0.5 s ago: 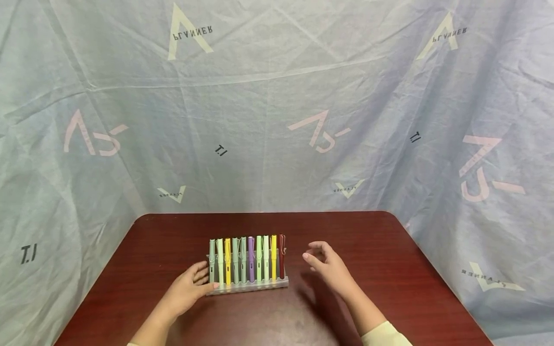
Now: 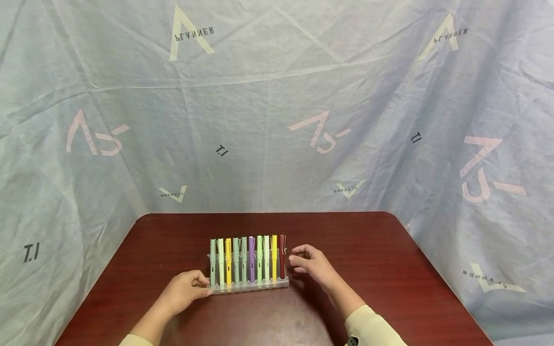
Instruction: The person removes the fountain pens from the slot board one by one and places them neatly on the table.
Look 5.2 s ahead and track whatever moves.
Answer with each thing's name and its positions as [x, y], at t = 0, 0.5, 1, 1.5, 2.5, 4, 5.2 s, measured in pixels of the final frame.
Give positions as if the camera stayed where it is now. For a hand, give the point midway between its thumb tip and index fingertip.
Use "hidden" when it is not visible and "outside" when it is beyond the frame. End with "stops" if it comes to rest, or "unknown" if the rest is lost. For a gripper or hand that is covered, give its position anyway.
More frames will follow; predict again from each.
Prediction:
dark red fountain pen: [282, 257] [282, 257] [284, 254] [296, 252] [290, 272] hidden [290, 272]
yellow fountain pen: [274, 257] [274, 257] [274, 257] [274, 257] [274, 257] [277, 255] [297, 267]
right hand: [294, 255] [285, 261] [287, 258] [297, 254] [293, 268] [279, 258] [301, 268]

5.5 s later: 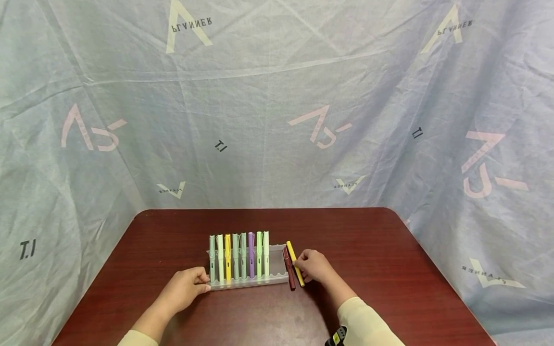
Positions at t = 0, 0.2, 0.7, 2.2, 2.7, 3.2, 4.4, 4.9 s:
pale mint fountain pen: [266, 254] [266, 254] [266, 254] [267, 253] [272, 252] [285, 254] [304, 259] [302, 266]
right hand: [299, 265] [299, 267] [299, 266] [270, 259] [275, 254] [287, 255] [306, 259] [305, 265]

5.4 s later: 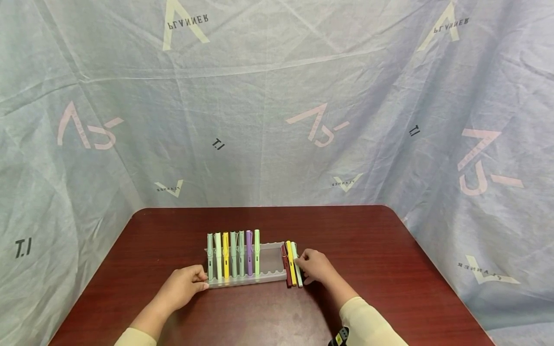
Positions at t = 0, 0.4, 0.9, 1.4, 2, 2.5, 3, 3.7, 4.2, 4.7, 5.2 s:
light green fountain pen: [257, 253] [257, 253] [257, 253] [257, 253] [256, 253] [260, 251] [269, 253] [280, 252] [289, 252] [299, 252] [306, 255]
right hand: [301, 264] [301, 263] [281, 254] [261, 257] [260, 258] [263, 254] [271, 256] [283, 255] [292, 253] [302, 253] [308, 254]

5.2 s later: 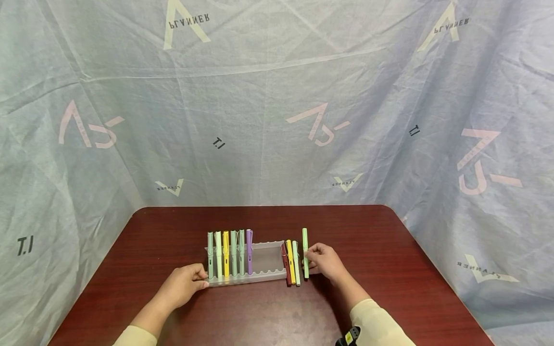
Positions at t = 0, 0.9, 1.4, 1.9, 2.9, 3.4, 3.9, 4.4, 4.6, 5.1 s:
purple fountain pen: [249, 252] [249, 252] [249, 252] [249, 252] [249, 252] [250, 251] [256, 252] [264, 254] [267, 255] [278, 253]
right hand: [308, 253] [307, 263] [307, 262] [307, 256] [252, 253] [252, 252] [258, 255] [265, 257] [269, 257] [280, 255]

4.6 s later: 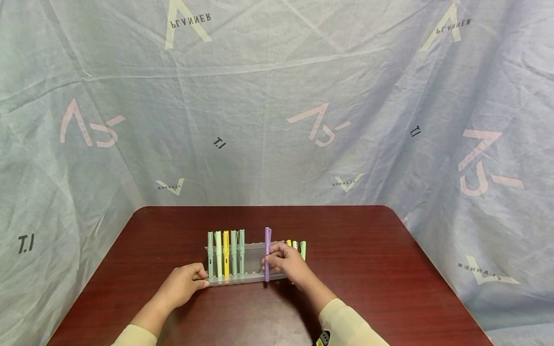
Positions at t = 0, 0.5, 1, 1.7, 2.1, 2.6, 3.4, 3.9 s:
purple fountain pen: [267, 255] [278, 253] [293, 252] [304, 251] [310, 259] [309, 264] stops
right hand: [269, 257] [280, 255] [294, 253] [306, 253] [312, 259] [311, 265] [311, 261] [311, 259]

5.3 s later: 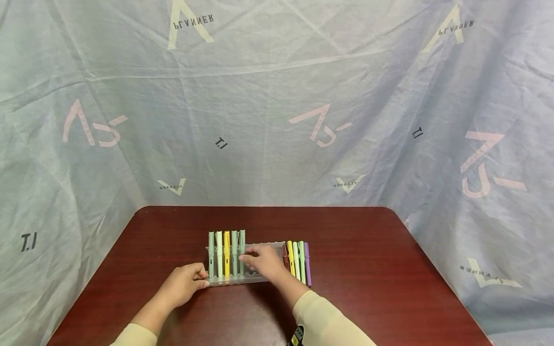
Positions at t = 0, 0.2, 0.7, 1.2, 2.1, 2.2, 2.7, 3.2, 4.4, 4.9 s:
grey-green fountain pen: [242, 253] [243, 252] [247, 253] [257, 257] [270, 258] [272, 258] [279, 257] [290, 255] [314, 263] [314, 264]
right hand: [244, 255] [245, 257] [248, 252] [258, 257] [271, 257] [273, 257] [280, 256] [293, 253] [316, 261] [316, 258]

